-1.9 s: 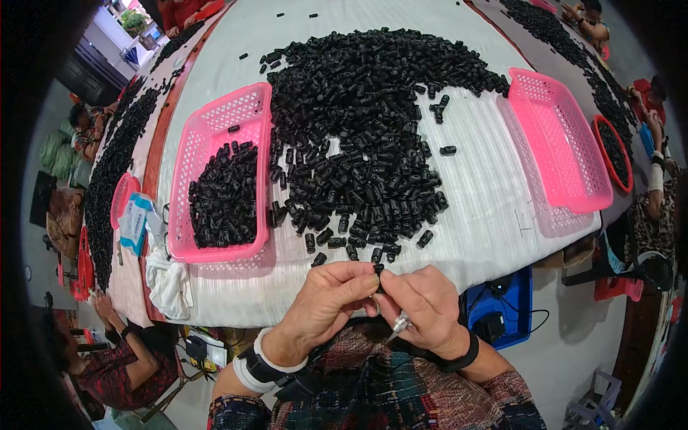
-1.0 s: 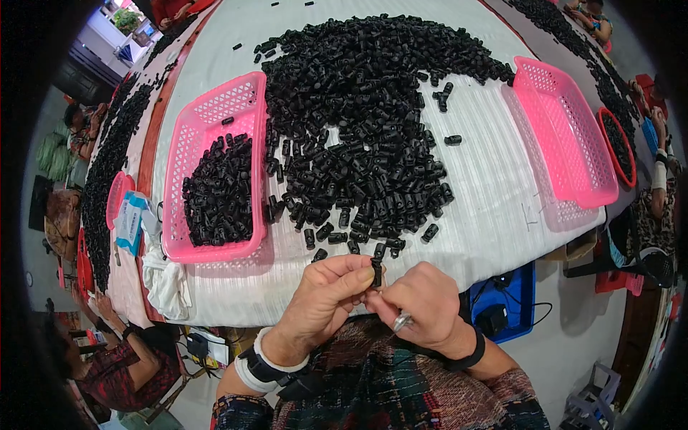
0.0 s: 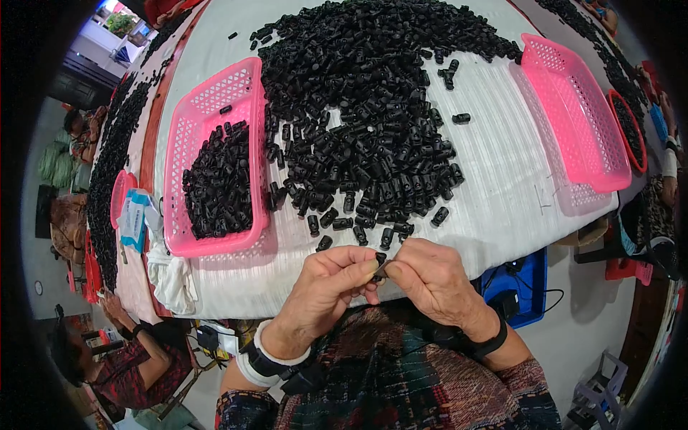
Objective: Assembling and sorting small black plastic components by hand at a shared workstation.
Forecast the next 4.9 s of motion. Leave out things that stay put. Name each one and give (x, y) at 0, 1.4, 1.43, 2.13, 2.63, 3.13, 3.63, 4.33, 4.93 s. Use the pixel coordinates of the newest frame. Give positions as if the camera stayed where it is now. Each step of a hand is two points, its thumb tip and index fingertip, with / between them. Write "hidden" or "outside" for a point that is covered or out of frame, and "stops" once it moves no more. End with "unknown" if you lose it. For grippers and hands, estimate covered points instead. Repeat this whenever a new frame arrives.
small black plastic component: (381, 264) (394, 271) (394, 271) (391, 272) (386, 270) (384, 265) (383, 267) (383, 277) (381, 277)
small metal knife with wrapped handle: (387, 266) (427, 287) (427, 287) (419, 292) (422, 296) (418, 305) (409, 317) (393, 266) (388, 263)
left hand: (368, 264)/(378, 260) (381, 265)/(397, 267) (380, 264)/(395, 266) (386, 282)/(390, 280) (372, 267)/(391, 265) (371, 263)/(390, 261) (369, 268)/(387, 265) (368, 273)/(383, 274) (366, 271)/(384, 272)
right hand: (389, 268)/(401, 272) (390, 288)/(394, 251) (390, 288)/(395, 251) (390, 289)/(397, 258) (386, 288)/(395, 253) (386, 282)/(395, 254) (385, 286)/(391, 268) (397, 265)/(397, 270) (389, 266)/(395, 269)

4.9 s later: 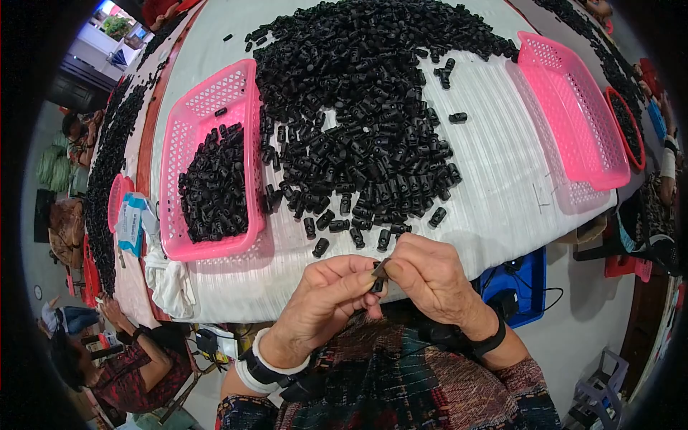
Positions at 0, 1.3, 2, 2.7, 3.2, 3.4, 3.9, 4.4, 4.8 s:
small black plastic component: (378, 278) (372, 271) (373, 265) (368, 264) (367, 267) (368, 265) (370, 268) stops
small metal knife with wrapped handle: (385, 264) (380, 260) (417, 291) (395, 313) (396, 330) (399, 332) (389, 293) (379, 255) (377, 256)
left hand: (363, 273)/(381, 274) (362, 263)/(374, 266) (362, 261)/(375, 263) (354, 258)/(371, 253) (351, 263)/(372, 257) (351, 262)/(370, 254) (355, 262)/(376, 265) stops
right hand: (386, 267)/(393, 270) (383, 260)/(393, 265) (390, 283)/(401, 260) (377, 282)/(380, 267) (382, 291)/(381, 277) (395, 288)/(381, 282) (403, 275)/(396, 255) (385, 255)/(393, 260) (383, 258)/(389, 259)

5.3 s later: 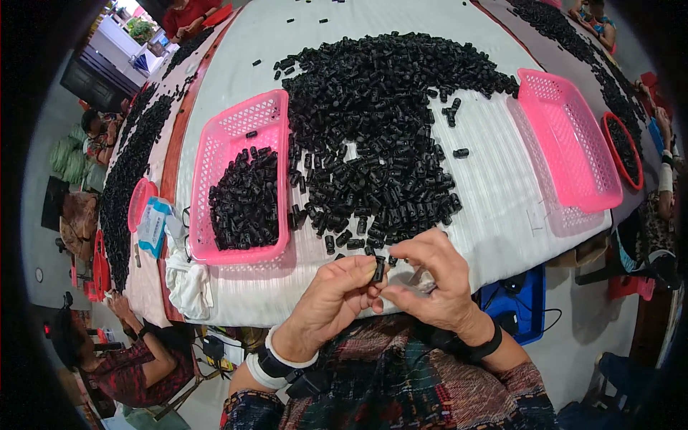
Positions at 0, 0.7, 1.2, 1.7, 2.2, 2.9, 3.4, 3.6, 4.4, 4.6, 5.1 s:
small black plastic component: (378, 270) (383, 280) (375, 285) (367, 291) (374, 300) (371, 286) (373, 292) (372, 293) (381, 284) (378, 274) (370, 282)
small metal knife with wrapped handle: (423, 285) (418, 279) (400, 306) (381, 332) (383, 283) (374, 288) (379, 280) (378, 282) (405, 308) (394, 309) (383, 318)
left hand: (370, 265)/(382, 268) (371, 276)/(388, 281) (370, 305)/(373, 300) (358, 284)/(371, 291) (361, 291)/(374, 291) (359, 281)/(370, 283) (361, 286)/(375, 286) (360, 288)/(373, 286) (372, 275)/(389, 281) (365, 267)/(382, 271) (359, 273)/(374, 289)
right hand: (387, 286)/(401, 251) (383, 282)/(385, 266) (372, 304)/(366, 288) (375, 310)/(375, 298) (389, 287)/(388, 286) (380, 291)/(386, 293) (383, 283)/(387, 284) (383, 284)/(388, 285) (383, 298)/(389, 275) (382, 285)/(382, 272) (375, 294)/(377, 282)

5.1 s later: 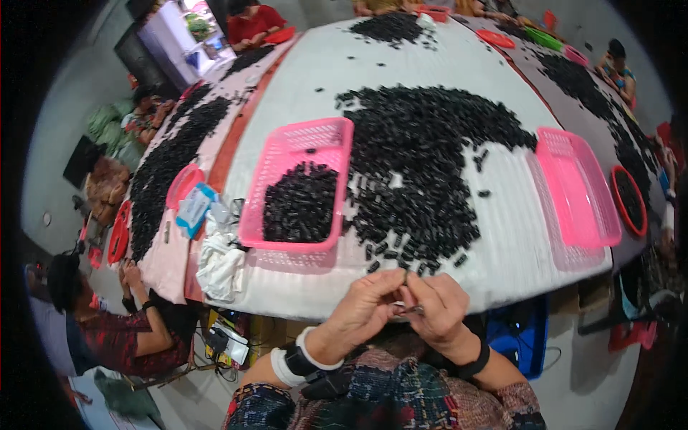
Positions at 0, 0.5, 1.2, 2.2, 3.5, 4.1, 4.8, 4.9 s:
small black plastic component: (405, 278) (346, 231) (283, 179) (345, 154) stops
small metal knife with wrapped handle: (412, 310) (401, 315) (451, 267) (440, 292) (437, 312) (432, 316) (442, 294) (442, 296)
small black plastic component: (460, 260) (460, 260) (464, 257) (412, 274) (421, 276) stops
left hand: (396, 271)/(407, 285) (387, 275)/(397, 280) (273, 182)/(279, 183) (403, 277)/(412, 270) (407, 276)/(421, 274) (407, 273)/(419, 274) (410, 276)/(426, 280) (408, 275)/(424, 280)
right hand: (407, 290)/(413, 276) (398, 304)/(400, 275) (464, 274)/(463, 258) (417, 288)/(421, 273) (414, 296)/(428, 278) (413, 298)/(423, 279) (411, 298)/(420, 262) (412, 299)/(421, 262)

